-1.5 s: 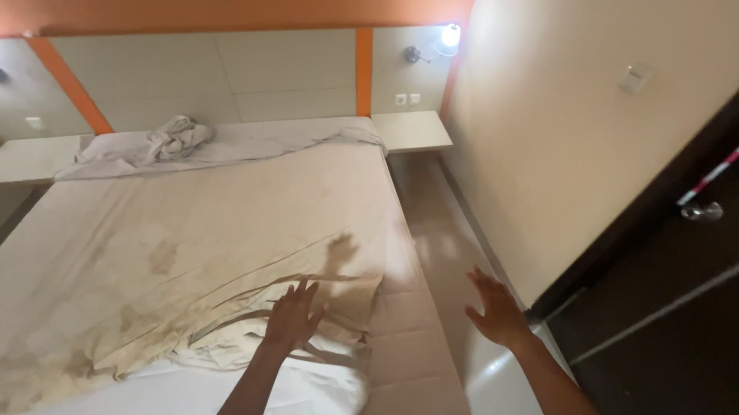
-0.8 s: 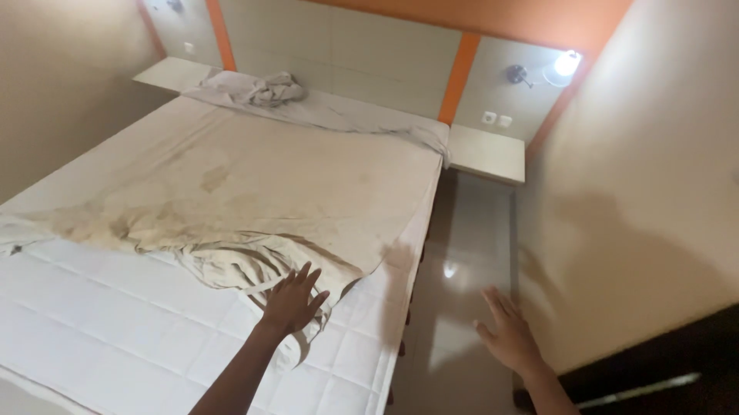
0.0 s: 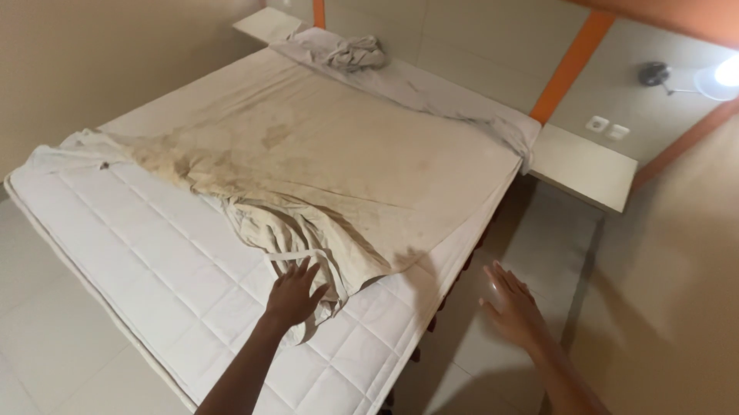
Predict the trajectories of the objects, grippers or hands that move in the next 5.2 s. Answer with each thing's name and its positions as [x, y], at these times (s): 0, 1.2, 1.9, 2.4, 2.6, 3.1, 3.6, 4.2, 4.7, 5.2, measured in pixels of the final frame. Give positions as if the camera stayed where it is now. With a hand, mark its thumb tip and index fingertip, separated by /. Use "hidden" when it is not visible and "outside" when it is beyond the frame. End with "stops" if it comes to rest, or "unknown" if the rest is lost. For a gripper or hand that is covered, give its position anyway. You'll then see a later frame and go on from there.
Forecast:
stained beige quilted mattress protector: [318, 161] [318, 161] [318, 161] [362, 181] [362, 179] [358, 174] [352, 179] [354, 187] stops
left hand: [327, 287]/[316, 263] [342, 262]/[320, 253] [353, 261]/[347, 242] [356, 265]/[357, 252] [359, 259]/[362, 245] [365, 248]/[361, 239] [370, 276]/[370, 266] [373, 277]/[367, 266] [375, 274]/[369, 264] [375, 271]/[368, 257]
right hand: [483, 299]/[488, 266] [421, 210]/[411, 191] [399, 244]/[394, 228] [395, 256]/[391, 232] [395, 251]/[391, 232] [396, 238]/[387, 226] [404, 249]/[396, 238] [401, 247]/[395, 234] stops

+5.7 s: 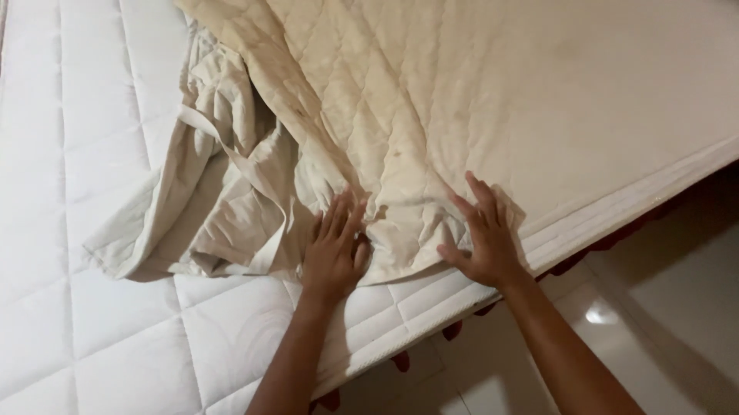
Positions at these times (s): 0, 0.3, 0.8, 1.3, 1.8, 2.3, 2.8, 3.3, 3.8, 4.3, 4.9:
stained beige quilted mattress protector: [421, 58] [426, 62] [428, 39] [428, 41] [431, 50] [427, 35] [413, 29] [416, 29] [405, 43] [403, 32] [385, 39]
left hand: [362, 241]/[361, 199] [354, 236]/[352, 195] [370, 264]/[361, 193] [351, 237]/[362, 216] [387, 245]/[387, 214] [313, 217]/[324, 185] [312, 254]/[317, 229] [320, 251]/[316, 229] [253, 250]/[236, 214] [240, 232]/[242, 216] [145, 259]/[121, 236]
right hand: [439, 245]/[451, 195] [424, 263]/[410, 214] [430, 234]/[411, 206] [433, 237]/[418, 212] [398, 244]/[389, 208] [413, 232]/[398, 203] [414, 232]/[396, 206] [360, 247]/[345, 203] [339, 258]/[318, 234] [316, 256]/[303, 211] [316, 259]/[306, 224]

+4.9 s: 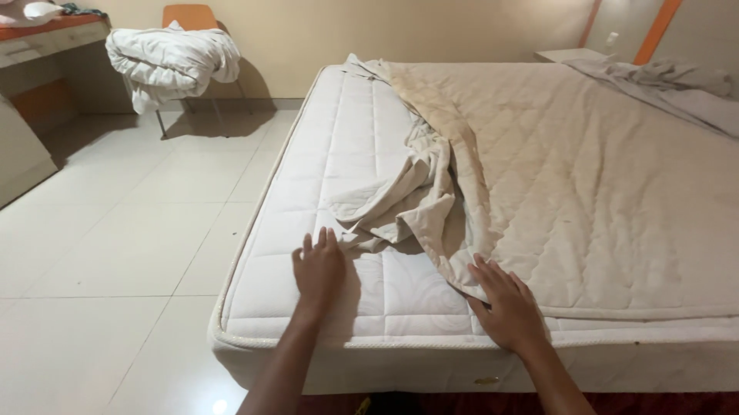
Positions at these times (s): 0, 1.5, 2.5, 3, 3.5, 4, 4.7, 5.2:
stained beige quilted mattress protector: [566, 150] [544, 157] [524, 162] [527, 156] [534, 158] [543, 153] [535, 149] [537, 150]
left hand: [335, 252]/[328, 230] [351, 266]/[350, 240] [386, 312]/[388, 272] [445, 303]/[454, 279] [447, 313]/[461, 288] [474, 311]/[474, 281] [560, 301]/[567, 278] [558, 304]/[568, 284]
right hand: [470, 300]/[472, 264] [473, 305]/[473, 266] [488, 317]/[479, 277] [566, 314]/[563, 274] [578, 319]/[555, 279] [577, 317]/[567, 276] [631, 304]/[631, 267] [646, 313]/[638, 277]

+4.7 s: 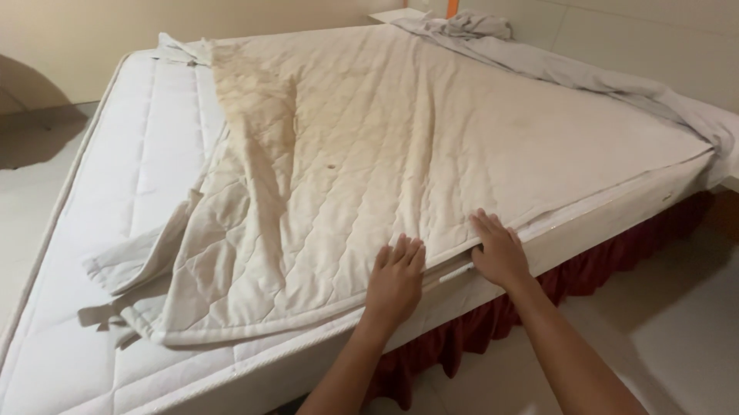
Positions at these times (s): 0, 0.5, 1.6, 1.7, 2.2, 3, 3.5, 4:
stained beige quilted mattress protector: [364, 121] [367, 122] [358, 124] [354, 127] [346, 133] [311, 135] [291, 131] [284, 137]
left hand: [419, 270]/[419, 247] [417, 274]/[423, 251] [343, 288]/[357, 264] [338, 290]/[350, 265] [343, 306]/[350, 288] [228, 324]/[229, 295] [223, 339]/[225, 305] [143, 333]/[141, 292]
right hand: [478, 250]/[473, 216] [491, 254]/[479, 223] [441, 269]/[427, 240] [436, 268]/[425, 241] [391, 291]/[365, 255] [295, 315]/[262, 276] [295, 318]/[253, 275] [243, 331]/[205, 293]

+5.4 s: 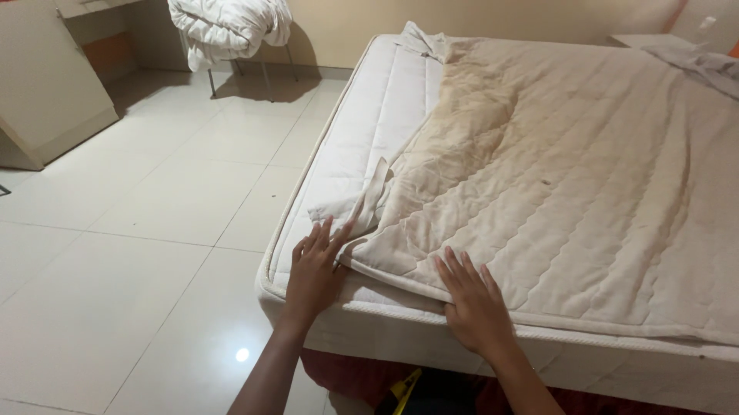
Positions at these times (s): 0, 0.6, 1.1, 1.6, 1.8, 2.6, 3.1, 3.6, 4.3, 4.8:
stained beige quilted mattress protector: [581, 138] [581, 142] [576, 137] [586, 139] [592, 142] [615, 136] [617, 133] [620, 132] [624, 130] [630, 131]
left hand: [346, 262]/[350, 220] [347, 262]/[340, 220] [339, 260]/[354, 229] [371, 275]/[380, 239] [413, 281]/[434, 249] [413, 285]/[429, 260] [546, 293]/[562, 263] [550, 293]/[567, 268] [563, 299]/[581, 273] [552, 297]/[570, 278]
right hand: [452, 304]/[439, 256] [453, 307]/[440, 258] [452, 303]/[439, 257] [451, 302]/[439, 256] [450, 302]/[443, 259] [590, 324]/[573, 265] [586, 306]/[574, 263] [695, 318]/[698, 281] [691, 322]/[697, 293] [614, 307]/[597, 264]

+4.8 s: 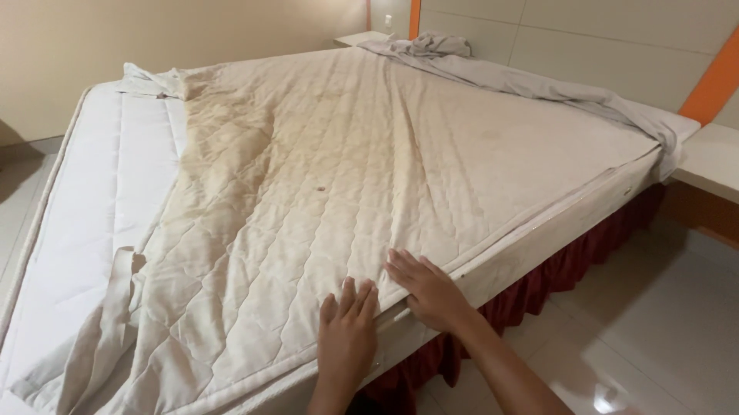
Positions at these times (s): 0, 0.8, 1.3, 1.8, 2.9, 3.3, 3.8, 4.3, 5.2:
stained beige quilted mattress protector: [349, 142] [341, 146] [344, 149] [339, 153] [348, 149] [351, 146] [357, 141] [355, 141] [352, 137]
left hand: [366, 317]/[371, 290] [321, 340]/[324, 297] [328, 342]/[338, 310] [266, 382]/[280, 332] [400, 300]/[404, 266] [402, 292]/[405, 264] [395, 291]/[400, 265] [434, 267]/[440, 241] [432, 271]/[436, 255]
right hand: [414, 292]/[385, 263] [420, 301]/[390, 273] [382, 322]/[346, 284] [385, 325]/[350, 290] [433, 291]/[410, 259] [430, 287]/[425, 243] [462, 270]/[449, 241] [448, 271]/[445, 240] [496, 246]/[478, 221]

